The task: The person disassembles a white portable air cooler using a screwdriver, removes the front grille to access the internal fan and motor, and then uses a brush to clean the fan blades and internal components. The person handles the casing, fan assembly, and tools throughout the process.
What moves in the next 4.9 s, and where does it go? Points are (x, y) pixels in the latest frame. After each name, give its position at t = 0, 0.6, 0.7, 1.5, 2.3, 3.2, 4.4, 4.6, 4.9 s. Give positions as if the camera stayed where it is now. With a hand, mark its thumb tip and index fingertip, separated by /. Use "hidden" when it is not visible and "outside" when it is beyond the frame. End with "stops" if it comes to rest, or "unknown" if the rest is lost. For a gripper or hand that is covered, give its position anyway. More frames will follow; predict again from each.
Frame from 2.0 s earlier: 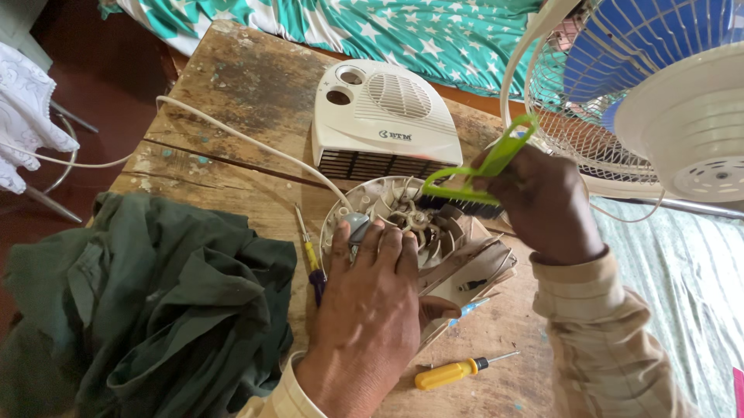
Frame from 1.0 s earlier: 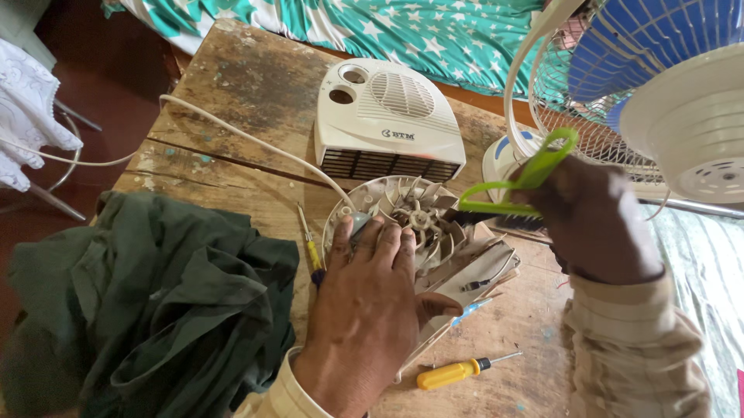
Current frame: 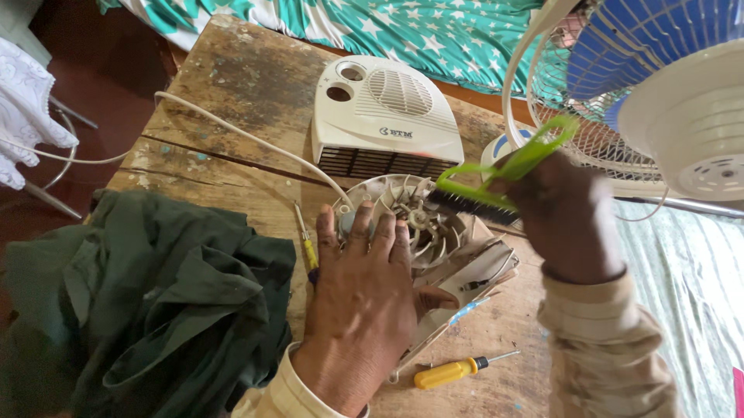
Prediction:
green cleaning brush with black bristles: (494, 178) (515, 183) (523, 173) (522, 182) (532, 180) (512, 184) (542, 182) (508, 195) (500, 197)
left hand: (458, 292)/(399, 220) (459, 289)/(395, 225) (459, 292)/(396, 220) (455, 287)/(398, 220) (456, 290)/(398, 220) (473, 294)/(400, 225) stops
right hand: (506, 185)/(506, 180) (528, 182)/(528, 174) (535, 173)/(532, 161) (532, 183)/(536, 178) (547, 184)/(543, 178) (523, 190)/(521, 183) (543, 194)/(549, 179) (525, 199)/(525, 191) (515, 201)/(522, 205)

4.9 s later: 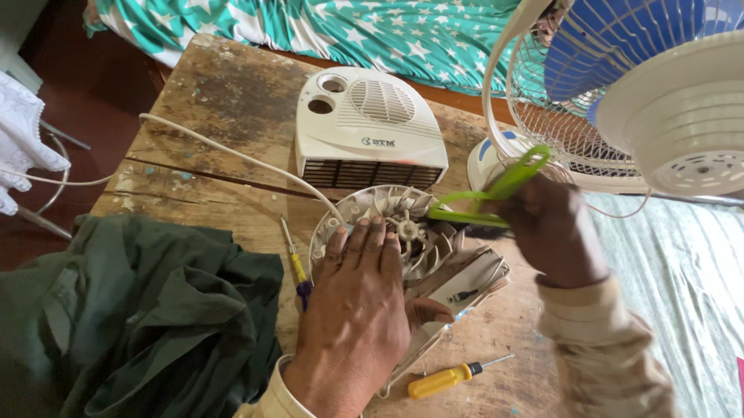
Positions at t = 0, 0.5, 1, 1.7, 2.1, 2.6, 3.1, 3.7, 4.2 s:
green cleaning brush with black bristles: (486, 197) (495, 191) (500, 175) (495, 181) (488, 181) (484, 186) (482, 195) (514, 206) (514, 185)
left hand: (457, 304)/(380, 231) (458, 306)/(381, 226) (459, 299)/(385, 231) (452, 296)/(386, 233) (456, 297)/(386, 228) (451, 284)/(379, 217) (449, 294)/(382, 219) (433, 290)/(383, 217) (426, 285)/(385, 216)
right hand: (501, 201)/(508, 204) (504, 194)/(503, 187) (505, 182)/(506, 171) (508, 182)/(504, 175) (498, 185)/(495, 174) (487, 190)/(490, 183) (493, 199)/(497, 193) (520, 208)/(525, 203) (511, 193)/(519, 182)

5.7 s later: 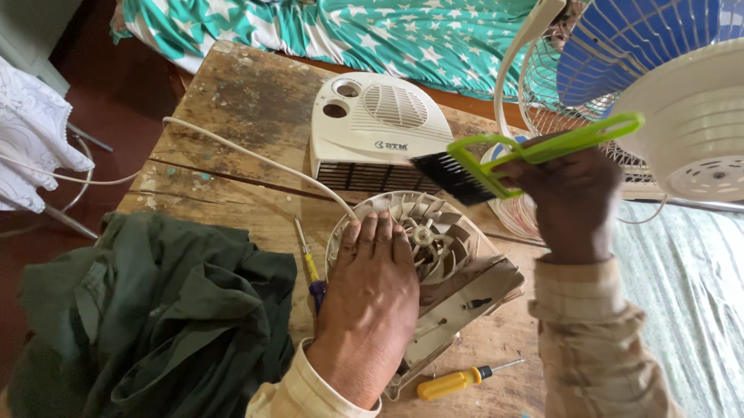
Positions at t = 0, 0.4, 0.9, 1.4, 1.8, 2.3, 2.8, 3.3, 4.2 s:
green cleaning brush with black bristles: (520, 156) (502, 171) (518, 184) (478, 201) (531, 184) (504, 173) (506, 199) (506, 210) (518, 229)
left hand: (398, 270)/(394, 226) (401, 265)/(391, 221) (418, 272)/(390, 209) (444, 289)/(394, 209) (456, 289)/(399, 205) (445, 292)/(397, 236) (412, 276)/(393, 230) (446, 300)/(397, 235) (530, 231)/(548, 192)
right hand: (514, 166)/(521, 151) (495, 181)/(500, 165) (509, 194)/(515, 178) (485, 209)/(488, 198) (522, 193)/(530, 176) (499, 181)/(504, 165) (510, 210)/(509, 195) (505, 215)/(509, 205) (487, 244)/(499, 208)

